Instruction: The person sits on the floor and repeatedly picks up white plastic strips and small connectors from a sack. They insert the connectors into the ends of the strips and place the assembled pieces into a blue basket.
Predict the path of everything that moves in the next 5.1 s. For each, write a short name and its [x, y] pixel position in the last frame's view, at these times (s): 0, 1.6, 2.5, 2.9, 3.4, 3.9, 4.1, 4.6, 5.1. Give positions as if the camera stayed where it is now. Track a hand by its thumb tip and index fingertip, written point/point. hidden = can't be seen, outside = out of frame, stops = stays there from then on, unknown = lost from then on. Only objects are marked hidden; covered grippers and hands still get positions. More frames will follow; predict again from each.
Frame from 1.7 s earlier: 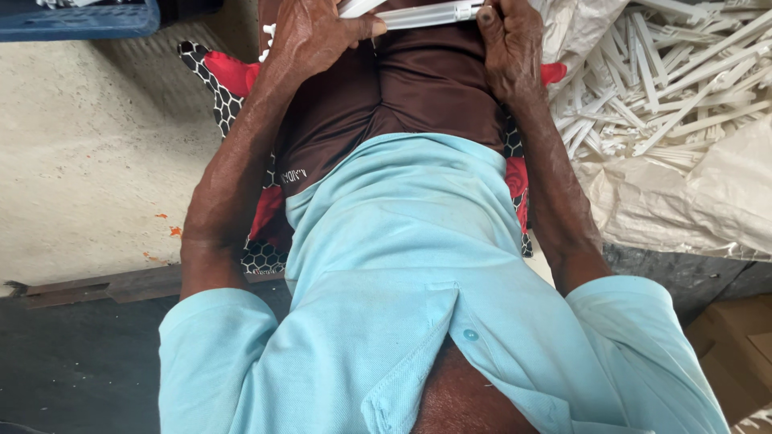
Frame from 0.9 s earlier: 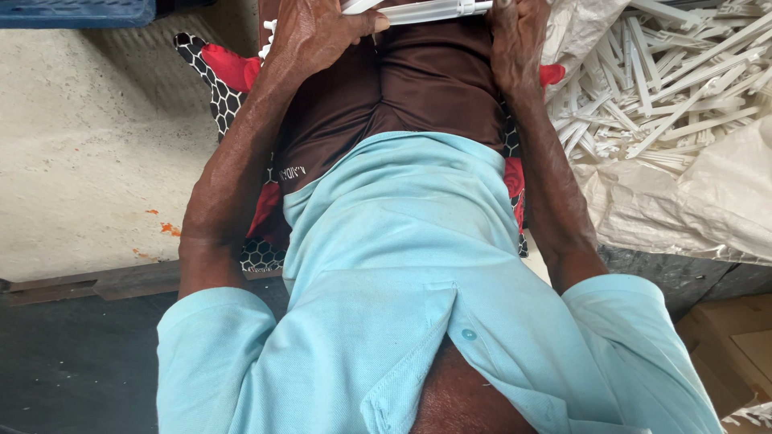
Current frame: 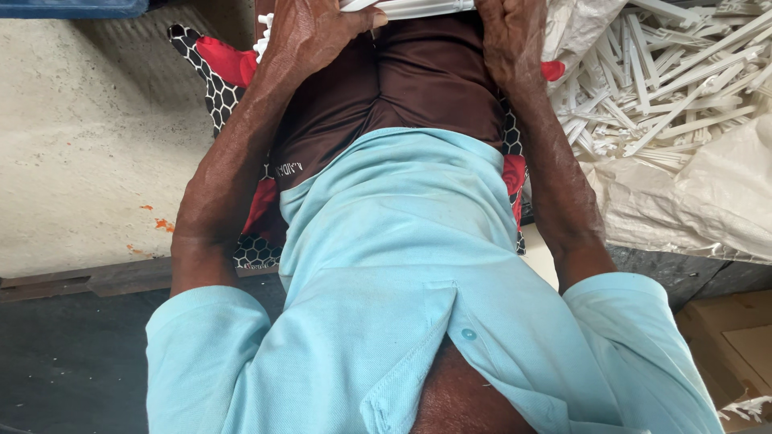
white plastic strip: [357, 4] hidden outside [404, 1] [400, 6] stops
small white connectors: hidden [525, 21] outside outside [481, 2] [480, 5] hidden hidden hidden
left hand: [381, 19]/[347, 18] outside [392, 17]/[361, 11] [393, 21]/[367, 9] [394, 26]/[369, 6] [394, 28]/[363, 10] [394, 28]/[365, 11] stops
right hand: outside/[495, 17] [546, 12]/outside outside outside [492, 3]/[496, 5] outside/[495, 14] [493, 4]/[488, 26] [495, 9]/[489, 28] [497, 19]/[490, 36]

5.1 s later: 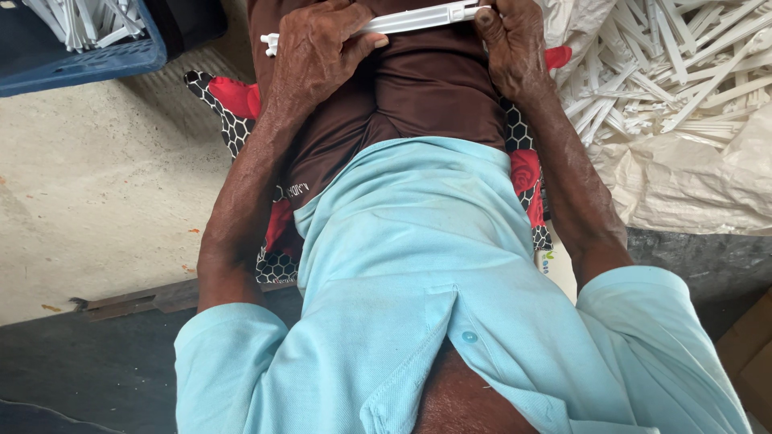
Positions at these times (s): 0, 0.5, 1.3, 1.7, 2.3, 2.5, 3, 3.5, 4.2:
right hand: [487, 15]/[486, 32] [491, 12]/[487, 29] outside/[496, 28] [486, 0]/[488, 23] outside/[504, 24] [498, 22]/[495, 23] [501, 15]/[505, 13] outside/[509, 16] outside/[512, 27]

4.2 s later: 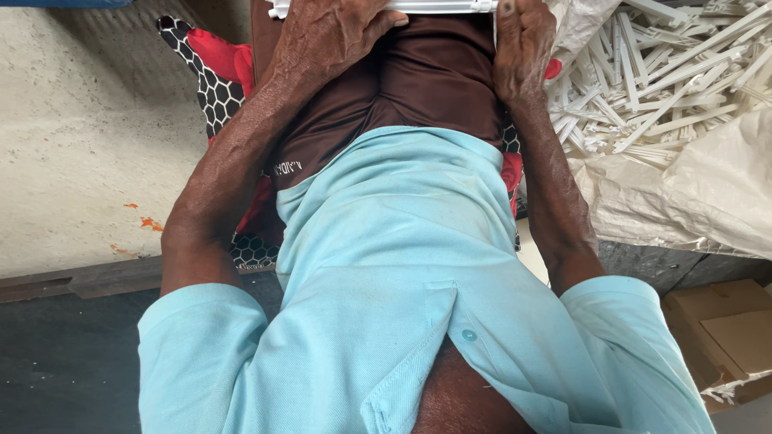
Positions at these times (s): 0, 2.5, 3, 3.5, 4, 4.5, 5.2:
bunch of white plastic strips: hidden hidden hidden hidden [639, 85] outside outside
left hand: [397, 23]/[377, 9] outside outside outside outside outside outside

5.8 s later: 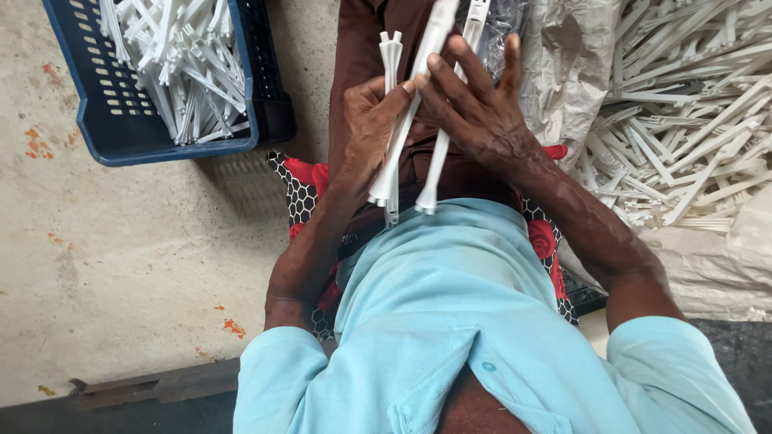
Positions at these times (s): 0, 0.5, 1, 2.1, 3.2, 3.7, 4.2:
bunch of white plastic strips: [410, 106] [440, 132] [402, 125] [342, 90] [357, 96] stops
left hand: [409, 84]/[419, 92] [389, 85]/[397, 81] [356, 120]/[354, 107] [349, 129]/[346, 113] [356, 95]/[357, 114] [355, 98]/[358, 115] [359, 104]/[358, 116]
right hand: [432, 115]/[421, 83] [463, 99]/[454, 81] [431, 126]/[410, 90] unknown

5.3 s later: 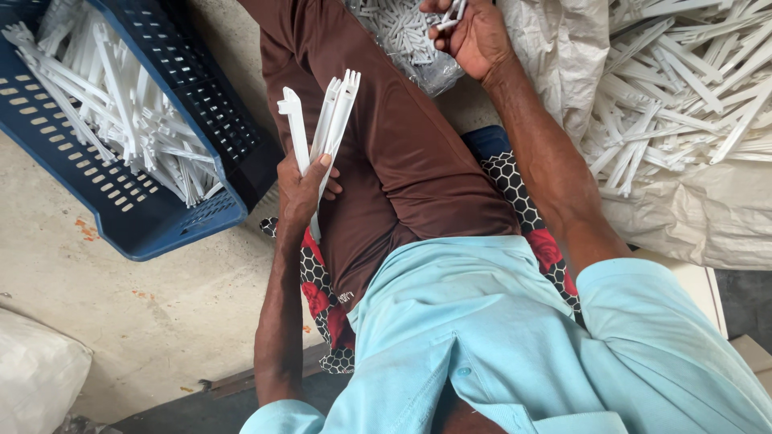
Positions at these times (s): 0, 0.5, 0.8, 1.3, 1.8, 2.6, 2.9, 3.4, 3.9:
bunch of white plastic strips: [318, 135] [328, 145] [360, 166] [363, 165] [371, 169] [379, 169] stops
handful of small white connectors: [452, 14] [460, 33] [492, 92] [476, 135] [473, 145] hidden hidden hidden hidden
left hand: [325, 154]/[328, 155] [336, 171]/[333, 158] [361, 196]/[357, 178] [364, 189]/[348, 175] [370, 187]/[354, 177] stops
right hand: outside/[446, 3] [464, 19]/[454, 18] [498, 77]/[487, 81] [462, 137]/[464, 128] [451, 150]/[460, 140] [458, 143]/[466, 139] [460, 136]/[473, 139] [462, 135]/[472, 140] [464, 146]/[473, 145]

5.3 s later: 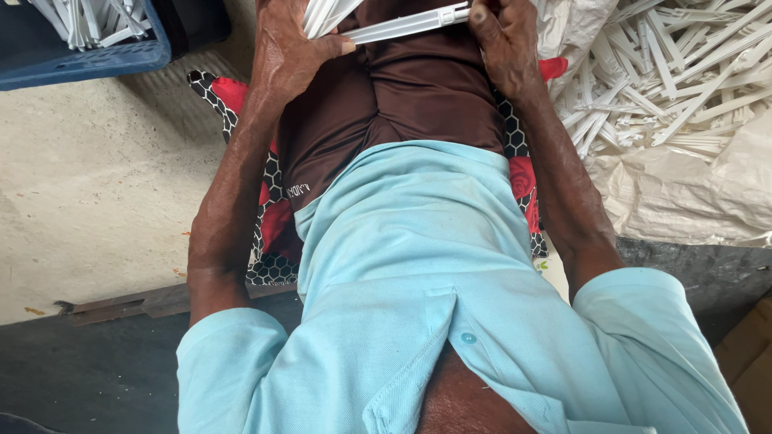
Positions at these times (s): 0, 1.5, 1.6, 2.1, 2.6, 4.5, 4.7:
bunch of white plastic strips: [364, 29] [369, 32] [369, 32] [371, 31] [372, 32] hidden [133, 83]
left hand: [349, 47]/[328, 20] [350, 46]/[329, 29] [351, 47]/[330, 32] stops
right hand: [482, 8]/[481, 27] [478, 22]/[479, 21] [474, 15]/[476, 17] outside/[489, 18] outside/[489, 23] outside [541, 1]/outside

